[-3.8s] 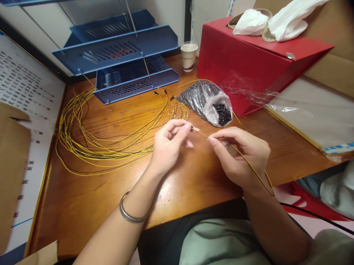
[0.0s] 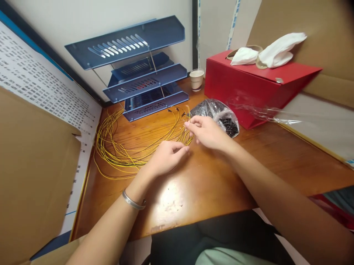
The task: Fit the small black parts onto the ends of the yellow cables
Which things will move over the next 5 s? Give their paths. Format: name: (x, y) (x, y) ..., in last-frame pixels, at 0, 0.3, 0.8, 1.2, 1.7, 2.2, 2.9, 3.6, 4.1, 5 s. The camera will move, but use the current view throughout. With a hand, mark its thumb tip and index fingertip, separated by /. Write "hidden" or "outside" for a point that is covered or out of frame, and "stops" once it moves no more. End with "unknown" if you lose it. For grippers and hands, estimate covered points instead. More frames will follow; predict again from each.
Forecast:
yellow cable with thin black strand: (189, 143) (193, 143) (197, 150) (201, 154) (205, 143) (191, 150) (194, 154) (202, 158) (217, 144) (215, 165)
left hand: (191, 148)/(187, 159) (191, 151)/(189, 159) (187, 136)/(184, 135) (187, 144)/(193, 145) (203, 162)/(194, 180) (191, 145)/(191, 159) (179, 151)/(180, 156) (230, 207)/(213, 196) (174, 134)/(173, 137) (178, 143)/(180, 147)
right hand: (184, 123)/(189, 132) (190, 125)/(189, 127) (188, 123)/(187, 129) (188, 121)/(185, 124) (198, 97)/(194, 100) (173, 133)/(178, 138) (172, 138)/(179, 133) (184, 143)/(187, 148) (196, 123)/(198, 129) (180, 147)/(173, 139)

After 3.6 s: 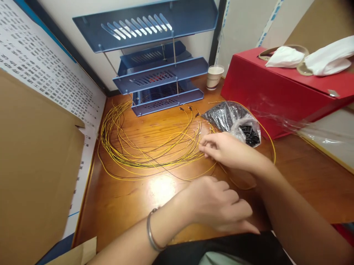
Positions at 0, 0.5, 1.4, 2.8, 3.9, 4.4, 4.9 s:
yellow cable with thin black strand: (221, 168) (245, 157) (243, 181) (197, 144) (200, 145) (201, 145) (198, 148)
left hand: (254, 228)/(231, 210) (191, 137)/(187, 139) (197, 149)/(197, 153) (196, 145)/(196, 146) (200, 145)/(198, 150) (200, 146)/(200, 147) (196, 151)/(199, 153)
right hand: (201, 148)/(203, 154) (221, 130)/(221, 135) (200, 154)/(192, 144) (201, 145)/(197, 146) (205, 146)/(203, 149) (208, 145)/(207, 148) (201, 148)/(203, 153)

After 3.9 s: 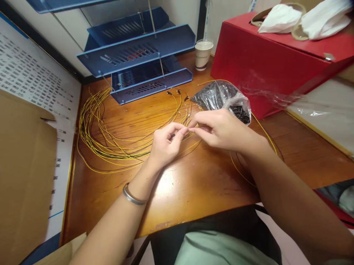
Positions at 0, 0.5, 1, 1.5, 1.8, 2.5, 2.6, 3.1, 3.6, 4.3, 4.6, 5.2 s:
yellow cable with thin black strand: (189, 130) (190, 129) (187, 132) (180, 136) (181, 134) (181, 132) (181, 131) (181, 131) (180, 132) stops
left hand: (188, 129)/(188, 135) (189, 130)/(189, 132) (185, 136)/(188, 138) (179, 138)/(183, 137) (180, 139)/(181, 135) (176, 134)/(179, 135) (177, 134)/(178, 132) (177, 134)/(181, 134) (176, 135)/(180, 134) (177, 134)/(178, 137) stops
right hand: (194, 130)/(192, 133) (197, 129)/(196, 131) (190, 133)/(193, 137) (184, 137)/(186, 141) (183, 133)/(184, 136) (184, 132)/(186, 134) (185, 130)/(187, 132) (184, 132)/(185, 134) (183, 133)/(185, 136) stops

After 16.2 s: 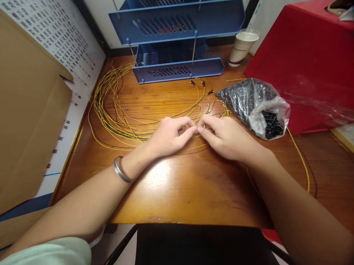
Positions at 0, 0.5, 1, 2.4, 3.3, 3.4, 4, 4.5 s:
left hand: (195, 130)/(193, 134) (196, 130)/(194, 134) (195, 130)/(193, 133) (197, 128)/(196, 129) (201, 132)/(197, 127) (200, 129)/(197, 133) (199, 133)/(194, 128) (197, 130)/(195, 133)

